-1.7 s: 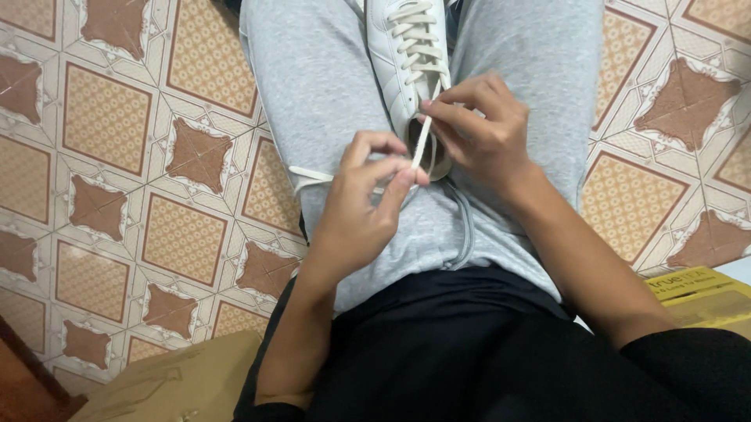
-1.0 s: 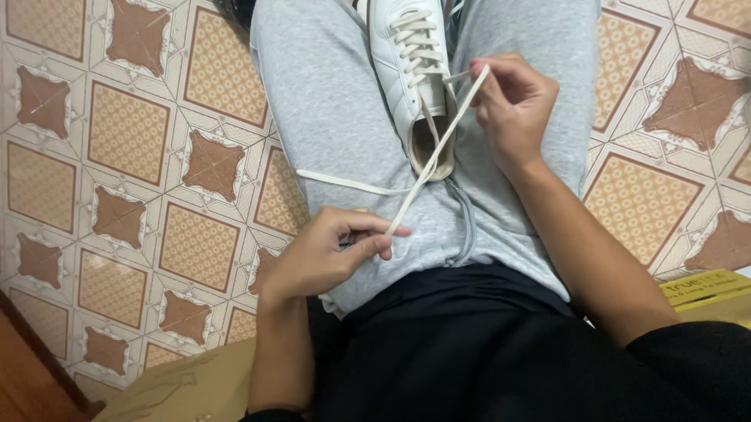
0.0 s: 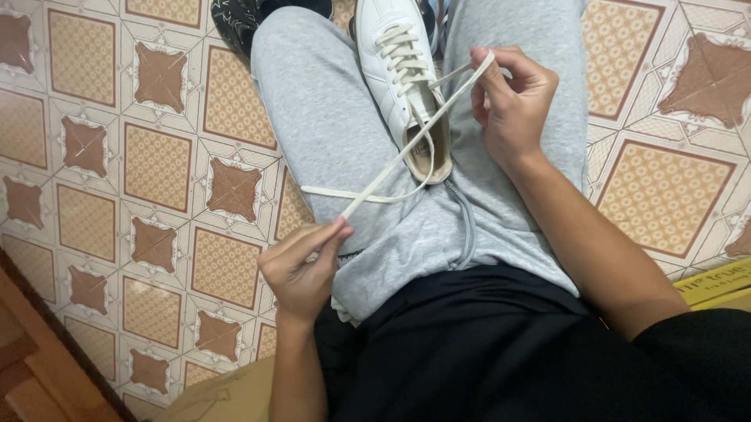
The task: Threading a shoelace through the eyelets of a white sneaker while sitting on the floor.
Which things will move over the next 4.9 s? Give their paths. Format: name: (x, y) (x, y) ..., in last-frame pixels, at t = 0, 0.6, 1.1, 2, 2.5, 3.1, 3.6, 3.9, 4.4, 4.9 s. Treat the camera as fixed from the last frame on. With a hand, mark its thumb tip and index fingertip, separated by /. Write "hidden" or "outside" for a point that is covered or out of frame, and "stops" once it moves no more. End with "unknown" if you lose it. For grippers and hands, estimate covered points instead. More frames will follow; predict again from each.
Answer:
white shoelace: (419, 136) (419, 133) (417, 123) (424, 97) (417, 83) (417, 97) (412, 121) (409, 122) (417, 100) (421, 101)
left hand: (349, 231)/(343, 221) (340, 237)/(331, 220) (333, 202)/(330, 191) (369, 131)/(371, 126) (388, 104)/(384, 93) (383, 113)/(379, 108) (465, 220)/(471, 214) (464, 216)/(465, 216) (442, 198)/(437, 203) (370, 126)/(361, 122)
right hand: (478, 57)/(473, 64) (474, 60)/(469, 68) (471, 60)/(466, 67) (536, 37)/(528, 46) (542, 12)/(545, 19) (489, 87)/(460, 84) (419, 107)/(416, 95) (416, 106)/(412, 94) (432, 74)/(435, 83) outside

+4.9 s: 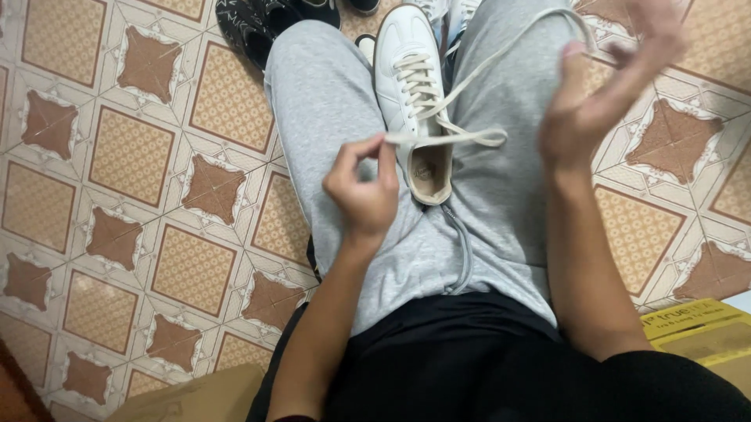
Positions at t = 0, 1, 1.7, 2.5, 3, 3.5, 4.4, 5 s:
white shoelace: (444, 127) (428, 107) (426, 109) (428, 113) (433, 121) (436, 133) (442, 130) (444, 136)
left hand: (392, 144)/(385, 139) (406, 119)/(404, 124) (411, 127)/(406, 126) (408, 131)/(407, 117) (404, 127)/(406, 116) (400, 127)/(407, 117) (408, 133)/(405, 125) (421, 142)/(419, 138)
right hand: (566, 46)/(624, 5) (422, 140)/(426, 135) (415, 131)/(421, 126) (421, 137)/(435, 130) (445, 147)/(453, 146) (502, 188)/(511, 187) (665, 238)/(669, 252) (721, 278)/(711, 288)

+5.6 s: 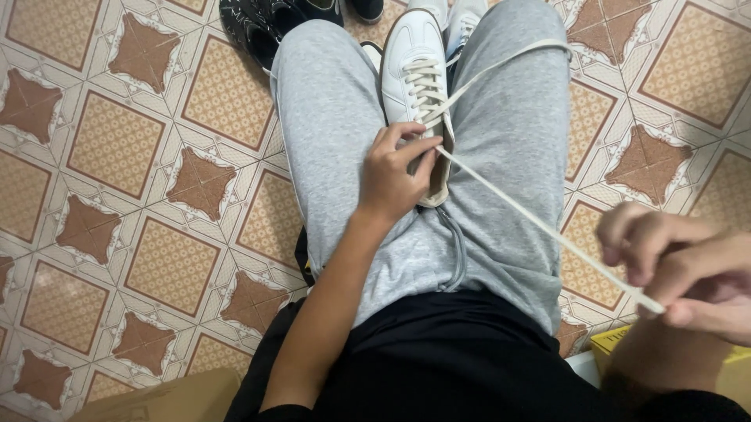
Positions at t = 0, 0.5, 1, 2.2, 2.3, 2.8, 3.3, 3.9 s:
white shoelace: (444, 141) (424, 136) (424, 130) (454, 107) (458, 110) (453, 130) (453, 146) (422, 121)
left hand: (431, 153)/(439, 144) (426, 201)/(434, 194) (402, 220)/(426, 219) (448, 107)/(453, 96) (449, 112)/(454, 101) (444, 125)/(438, 119) (447, 148)/(442, 142) (348, 137)/(343, 130)
right hand: (667, 312)/(658, 323) (473, 126)/(473, 111) (449, 95)/(445, 90) (516, 116)/(512, 114) (527, 113)/(520, 107) (561, 111)/(563, 99) (547, 108)/(545, 99) (453, 116)/(455, 104)

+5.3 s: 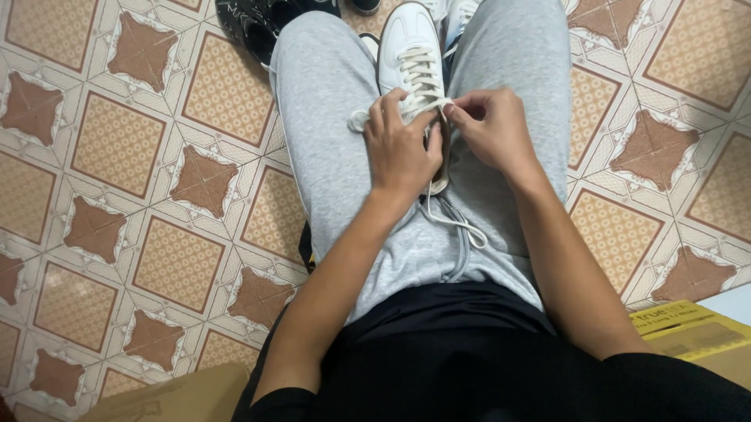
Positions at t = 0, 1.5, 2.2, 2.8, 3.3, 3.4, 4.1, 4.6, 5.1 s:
white shoelace: (429, 108) (428, 101) (429, 114) (426, 129) (421, 123) (420, 122) (432, 103) (430, 109) (428, 123)
left hand: (437, 127)/(434, 119) (435, 120)/(433, 118) (424, 158)/(422, 163) (374, 193)/(372, 198) (355, 173)/(351, 167) (366, 160)/(347, 134) (434, 121)/(430, 115) (420, 142)/(423, 146) (413, 170)/(420, 180)

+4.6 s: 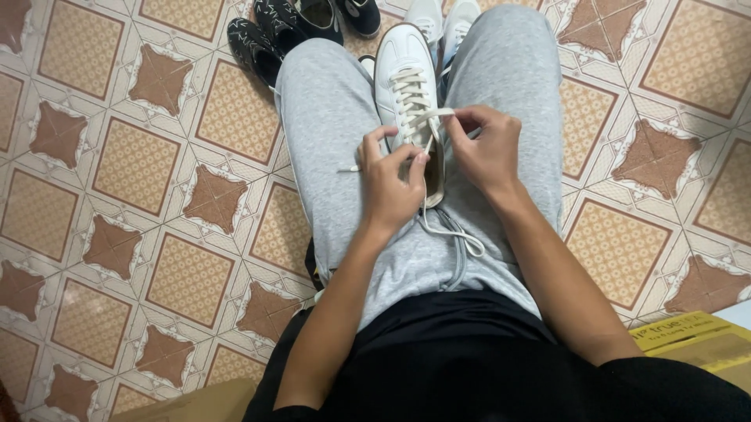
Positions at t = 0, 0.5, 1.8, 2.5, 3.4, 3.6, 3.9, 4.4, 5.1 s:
white shoelace: (429, 127) (428, 139) (434, 157) (433, 160) stops
left hand: (421, 157)/(424, 161) (413, 184)/(421, 193) (443, 222)/(446, 231) (440, 225)/(448, 233) (448, 229)/(455, 236) (452, 230)/(456, 239) (453, 247)/(454, 256) (444, 251)/(443, 262) (440, 263)/(434, 273)
right hand: (449, 114)/(450, 117) (445, 123)/(445, 123) (446, 133)/(439, 123) (431, 142)/(429, 128) (425, 124)/(420, 116) (426, 123)/(421, 116) (425, 123)/(430, 117) (424, 126)/(432, 119) (425, 139)/(429, 125)

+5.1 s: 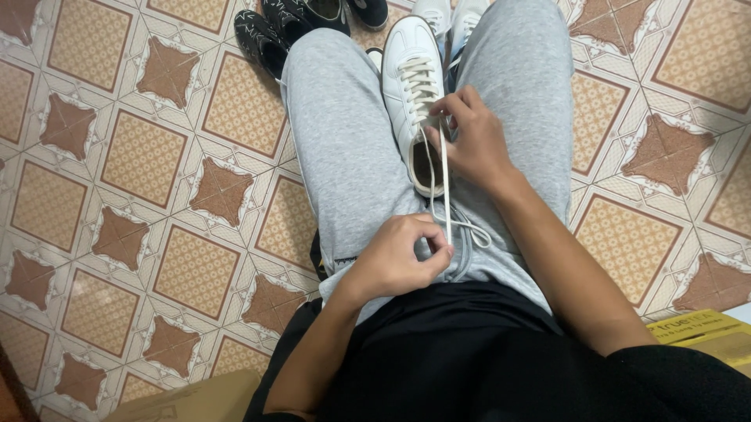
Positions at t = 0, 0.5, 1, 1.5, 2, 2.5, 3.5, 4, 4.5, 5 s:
white shoelace: (442, 155) (442, 155) (444, 155) (445, 154) (455, 137) (452, 133) (419, 109) (502, 144) (472, 109) (484, 114)
left hand: (446, 255)/(440, 265) (447, 253)/(441, 264) (449, 254)/(444, 267) (456, 271)/(452, 280) (420, 201)/(424, 203) (423, 143)/(427, 134) (319, 65)/(371, 69) (539, 151)/(555, 95) (442, 143)/(457, 105) (452, 129)/(461, 114)
right hand: (431, 131)/(435, 116) (429, 130)/(436, 118) (428, 132)/(438, 112) (428, 129)/(440, 108) (440, 107)/(445, 108) (453, 96)/(453, 87) (475, 89)/(465, 101) (433, 125)/(439, 118) (479, 83)/(463, 91) (510, 83)/(482, 101)

